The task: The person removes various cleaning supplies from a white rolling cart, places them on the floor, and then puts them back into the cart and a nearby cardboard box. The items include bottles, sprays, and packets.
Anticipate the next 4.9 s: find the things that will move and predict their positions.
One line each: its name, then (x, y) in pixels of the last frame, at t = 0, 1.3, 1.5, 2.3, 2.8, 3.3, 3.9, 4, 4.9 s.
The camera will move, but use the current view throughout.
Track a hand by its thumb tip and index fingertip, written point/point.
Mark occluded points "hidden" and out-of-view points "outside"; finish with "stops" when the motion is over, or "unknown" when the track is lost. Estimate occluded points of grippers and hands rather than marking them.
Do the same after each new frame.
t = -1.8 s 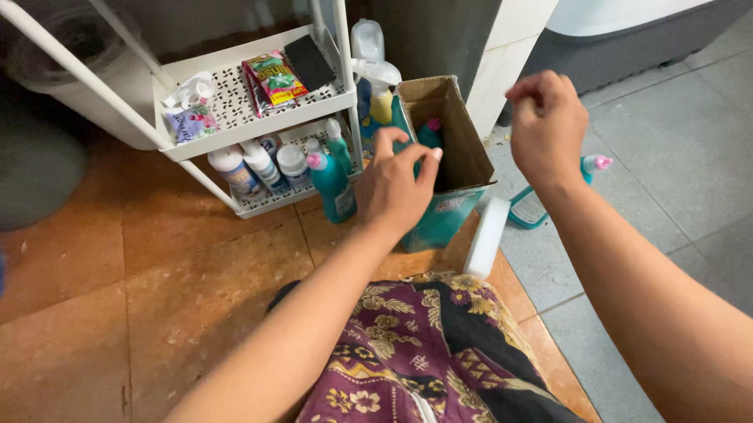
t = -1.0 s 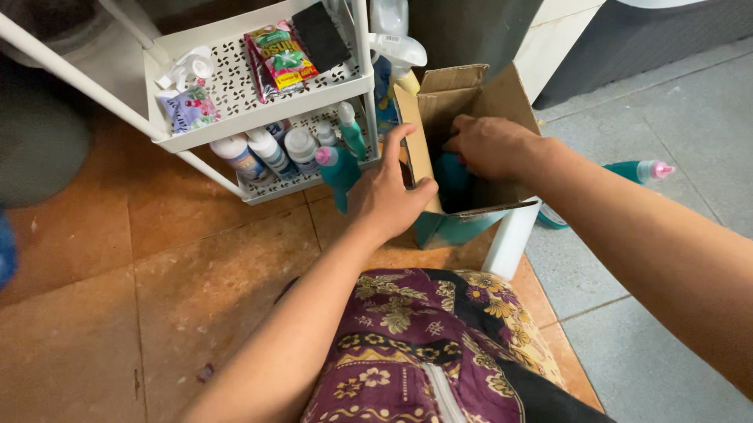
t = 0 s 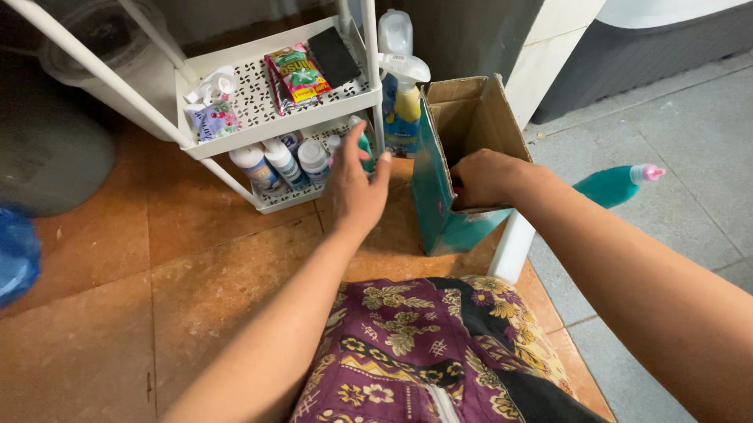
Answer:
teal cardboard box: (465, 170) (465, 170) (465, 170) (466, 198) (463, 185) (455, 177) (481, 151) stops
teal bottle with pink cap: hidden (390, 40) (491, 11) (482, 145) (455, 156) (448, 173) hidden hidden (438, 163)
teal bottle with pink cap and white label: (600, 190) (600, 190) (600, 190) (600, 190) (600, 190) (600, 190) (600, 190) (600, 190) (610, 158)
left hand: (390, 159)/(362, 119) outside outside (483, 158)/(465, 100) (426, 178)/(415, 133) (428, 183)/(416, 136) (469, 165)/(478, 116) (490, 170)/(501, 126) (587, 191)/(557, 147)
right hand: (453, 206)/(453, 193) (439, 101)/outside (471, 85)/outside (466, 169)/(489, 118) (451, 179)/(461, 126) (445, 174)/(459, 175) (577, 140)/(592, 114) (593, 171)/(619, 134) (623, 102)/(664, 105)

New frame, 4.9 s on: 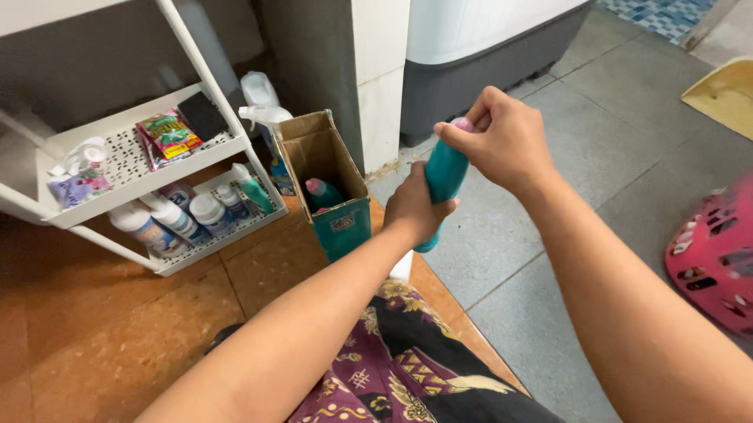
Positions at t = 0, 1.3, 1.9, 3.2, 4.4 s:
teal cardboard box: (327, 188) (340, 225) (342, 218) (322, 204) (330, 212)
teal bottle with pink cap and white label: (445, 176) (305, 156) (313, 173) hidden (306, 183)
white foam block: (401, 266) (401, 266) (401, 266) (401, 266) (320, 125)
left hand: (455, 204)/(427, 173) (312, 208)/(297, 183) (310, 210)/(292, 184) (315, 196)/(305, 163) (327, 191)/(325, 190)
right hand: (446, 133)/(477, 130) (308, 163)/(334, 122) (341, 173)/(333, 136) (422, 165)/(413, 153) (396, 135)/(394, 82)

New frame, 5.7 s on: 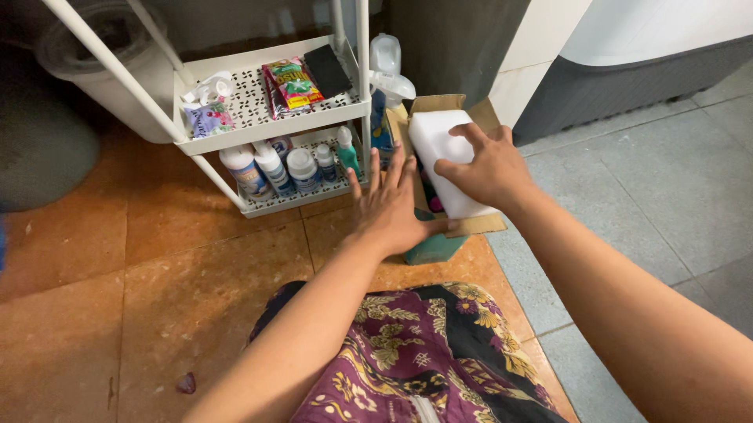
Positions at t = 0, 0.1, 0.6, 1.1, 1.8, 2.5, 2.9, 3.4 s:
white foam block: (449, 162) (446, 159) (436, 153) (442, 156) (460, 142) (460, 142) (460, 142) hidden
left hand: (456, 232)/(406, 156) (457, 235)/(404, 153) (458, 236)/(407, 152) (458, 234)/(409, 149) (456, 217)/(411, 153) (433, 185)/(427, 109) (436, 184)/(416, 96) (451, 170)/(433, 120)
right hand: (439, 168)/(455, 127) (427, 168)/(444, 129) (428, 167)/(437, 141) (433, 190)/(435, 181) (473, 144)/(452, 136) (466, 141)/(468, 96) (461, 156)/(465, 106) (449, 171)/(447, 141)

